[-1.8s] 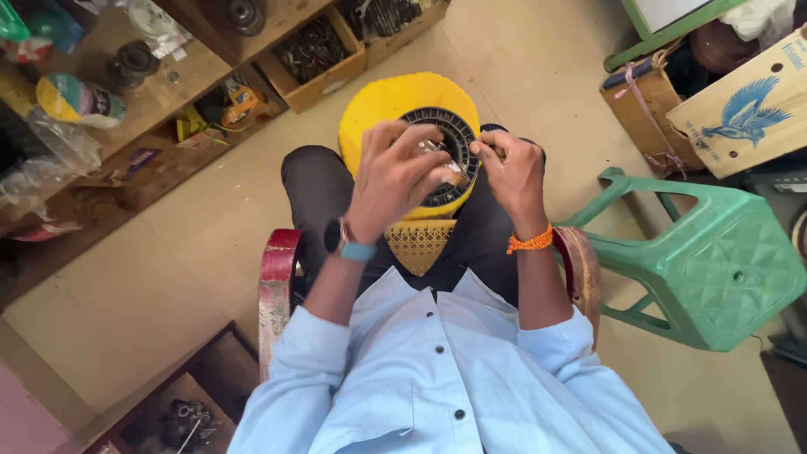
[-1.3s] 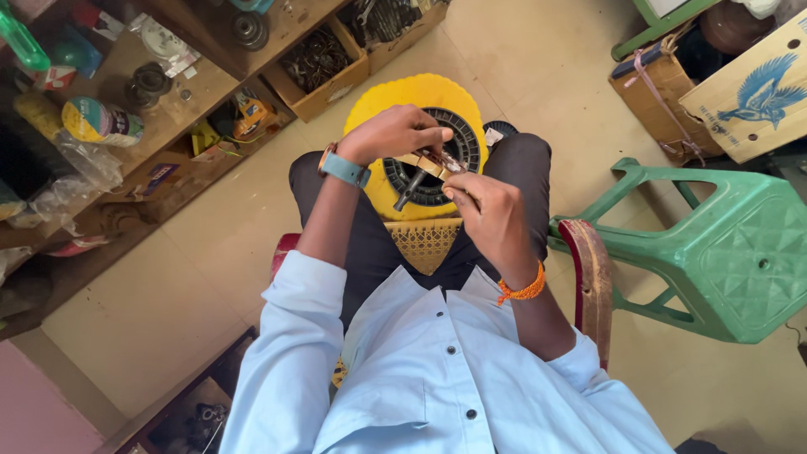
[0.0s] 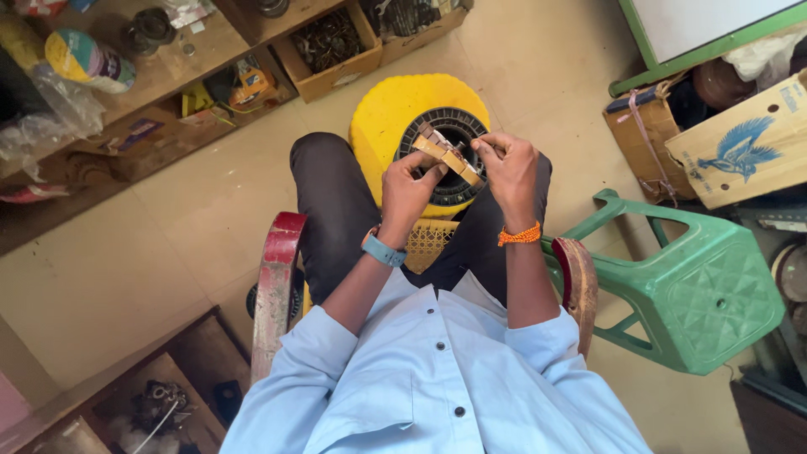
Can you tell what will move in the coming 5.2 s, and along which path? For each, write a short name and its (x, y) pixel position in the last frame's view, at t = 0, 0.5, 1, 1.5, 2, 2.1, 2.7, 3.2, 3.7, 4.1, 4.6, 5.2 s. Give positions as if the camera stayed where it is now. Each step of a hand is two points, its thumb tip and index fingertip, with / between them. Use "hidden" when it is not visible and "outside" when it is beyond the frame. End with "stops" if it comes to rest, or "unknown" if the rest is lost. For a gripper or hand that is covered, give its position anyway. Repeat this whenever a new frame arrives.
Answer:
fan motor stator with copper windings and shaft: (448, 155) (471, 161) (456, 171) (455, 158) (452, 156) (454, 158) (469, 176) (459, 169) (451, 156) (451, 156) (455, 163) (459, 163)
left hand: (442, 171)/(441, 161) (471, 189)/(472, 174) (474, 147)/(457, 154) (409, 166)/(431, 162) (440, 174)/(440, 169) (442, 171)/(442, 168) (476, 171)/(470, 160) (476, 146)/(459, 156) (410, 140)/(426, 134) (435, 183)/(433, 186) (440, 188)/(437, 194) (453, 190)/(449, 177)
right hand: (478, 142)/(479, 141) (516, 153)/(516, 152) (465, 205)/(466, 198) (437, 207)/(436, 198) (468, 140)/(471, 138) (480, 136)/(485, 139) (502, 171)/(505, 174) (449, 196)/(452, 194) (429, 211)/(424, 202) (461, 160)/(465, 159) (487, 146)/(488, 146) (521, 156)/(524, 158)

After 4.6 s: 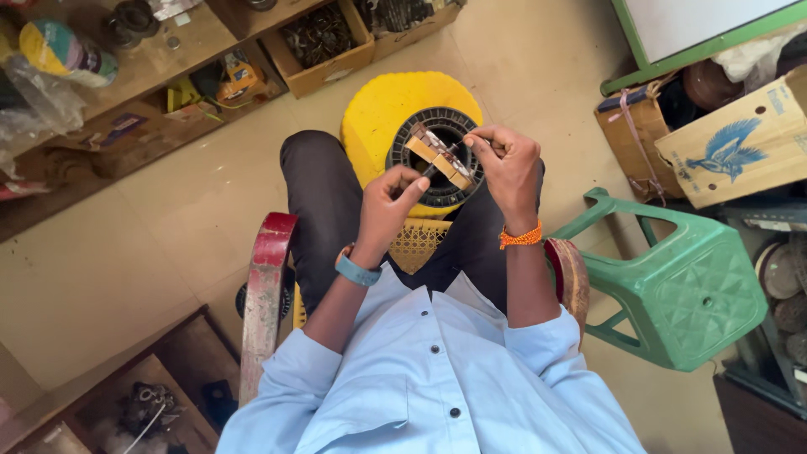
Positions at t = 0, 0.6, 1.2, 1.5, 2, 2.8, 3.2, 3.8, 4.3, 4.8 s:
left hand: (425, 182)/(422, 187) (438, 185)/(433, 171) (458, 142)/(437, 149) (450, 131)/(442, 132) (424, 209)/(423, 201) (425, 162)/(425, 158) (458, 166)/(456, 152) (451, 150)/(452, 132) (452, 160)/(449, 153) (462, 138)/(445, 158)
right hand: (473, 139)/(474, 138) (507, 149)/(510, 151) (456, 214)/(454, 210) (407, 212)/(413, 207) (446, 217)/(446, 211) (480, 152)/(483, 153) (495, 171)/(498, 173) (447, 197)/(450, 194) (490, 163)/(492, 166) (449, 199)/(455, 194)

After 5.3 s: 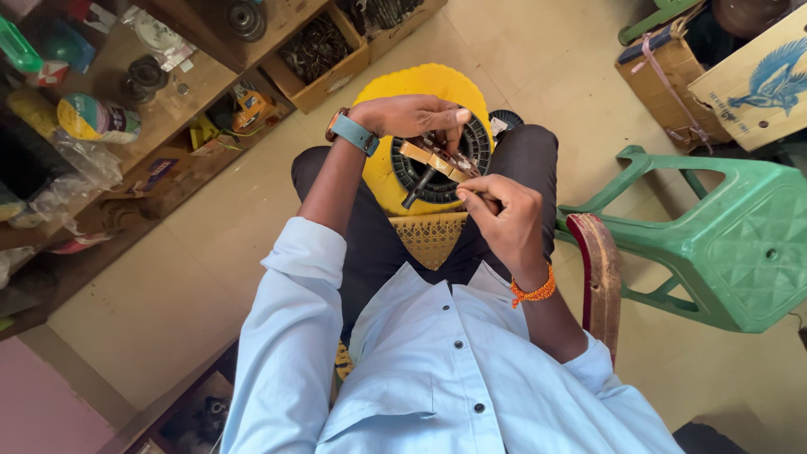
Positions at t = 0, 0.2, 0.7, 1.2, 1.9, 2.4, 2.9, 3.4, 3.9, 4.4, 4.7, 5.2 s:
left hand: (467, 116)/(452, 153) (467, 115)/(452, 151) (454, 103)/(452, 105) (434, 189)/(433, 185) (431, 177)/(432, 177) (424, 162)/(423, 167) (449, 142)/(437, 144) (460, 126)/(442, 148) (459, 125)/(446, 135) (427, 201)/(428, 193) (431, 175)/(432, 170) (437, 165)/(431, 166)
right hand: (463, 192)/(467, 186) (462, 190)/(466, 184) (429, 203)/(429, 203) (435, 177)/(438, 173) (464, 136)/(469, 136) (489, 134)/(494, 136) (501, 168)/(502, 166) (440, 202)/(444, 197) (419, 208)/(421, 202) (440, 194)/(443, 189) (451, 131)/(455, 129) (484, 141)/(489, 145)

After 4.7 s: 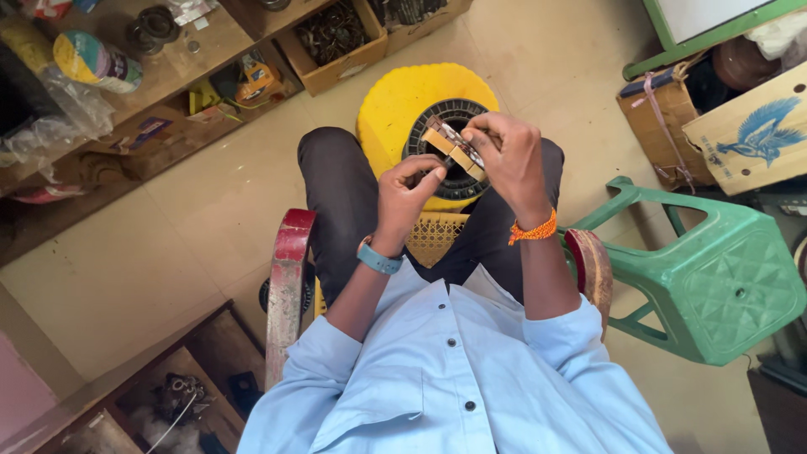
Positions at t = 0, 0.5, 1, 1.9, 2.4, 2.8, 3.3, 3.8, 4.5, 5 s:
fan motor stator with copper windings and shaft: (454, 149) (456, 152) (456, 152) (471, 167) (460, 147) (460, 147) (457, 149) (461, 150) (476, 157) (470, 154)
left hand: (442, 172)/(443, 168) (449, 164)/(442, 164) (446, 185)/(437, 174) (492, 142)/(472, 143) (432, 172)/(443, 165) (439, 181)/(441, 175) (442, 166)/(442, 156) (436, 160)/(431, 157) (475, 139)/(456, 145) (464, 155)/(468, 143)
right hand: (471, 131)/(474, 130) (498, 146)/(502, 151) (515, 167)/(519, 171) (458, 201)/(456, 193) (449, 202)/(438, 185) (459, 160)/(463, 160) (471, 135)/(475, 137) (495, 143)/(498, 144) (471, 188)/(473, 180) (484, 171)/(483, 168)

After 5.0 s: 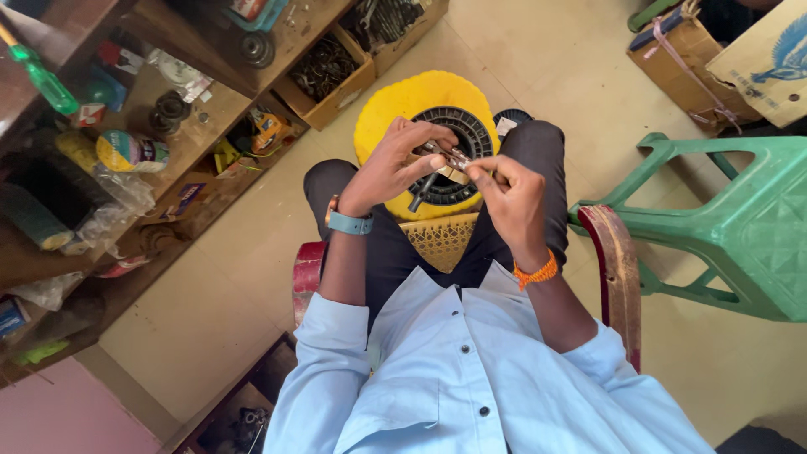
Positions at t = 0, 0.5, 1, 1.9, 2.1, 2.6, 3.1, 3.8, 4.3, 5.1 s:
fan motor stator with copper windings and shaft: (445, 160) (450, 163) (446, 164) (445, 161) (441, 156) (432, 149) (432, 149) (439, 152) (441, 146) (444, 159)
left hand: (446, 161)/(451, 147) (446, 148)/(446, 154) (453, 130)/(446, 154) (458, 127)/(452, 150) (423, 132)/(431, 127) (429, 200)/(425, 172) (420, 181)/(423, 175) (427, 175)/(424, 174) (444, 178)/(438, 162) (454, 128)/(441, 145)
right hand: (474, 170)/(474, 167) (473, 186)/(475, 182) (447, 196)/(449, 189) (443, 200)/(425, 186) (439, 202)/(419, 185) (423, 177)/(417, 172) (455, 170)/(461, 169) (466, 118)/(469, 117) (512, 131)/(514, 133) (426, 204)/(426, 199)

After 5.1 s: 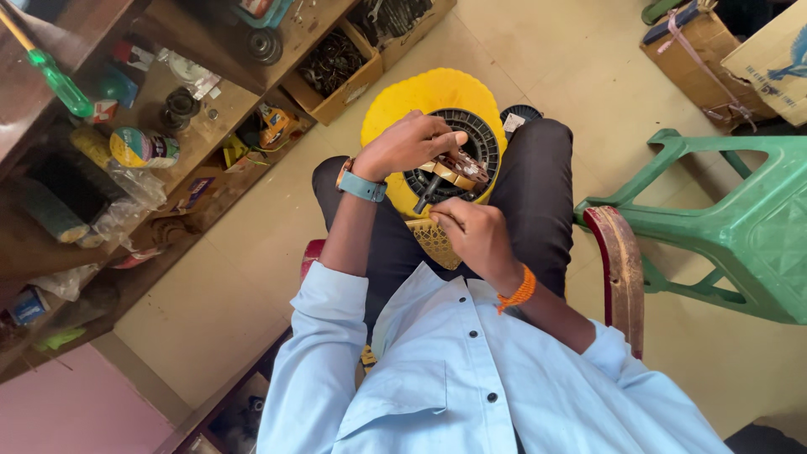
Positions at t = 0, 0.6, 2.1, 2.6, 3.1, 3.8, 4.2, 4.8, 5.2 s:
fan motor stator with copper windings and shaft: (454, 168) (443, 153) (459, 164) (448, 158) (456, 150) (458, 167) (450, 162) (447, 157) (446, 154)
left hand: (464, 137)/(451, 153) (434, 203)/(433, 193) (465, 144)/(448, 150) (429, 210)/(439, 193) (441, 173)/(442, 175) (467, 162)/(453, 155) (461, 136)/(447, 148) (421, 209)/(440, 193) (438, 179)/(441, 173)
right hand: (435, 213)/(436, 208) (439, 192)/(440, 190) (451, 194)/(452, 191) (437, 222)/(437, 217) (471, 116)/(472, 115) (504, 162)/(505, 160) (453, 191)/(455, 185) (439, 211)/(440, 208) (452, 137)/(456, 138)

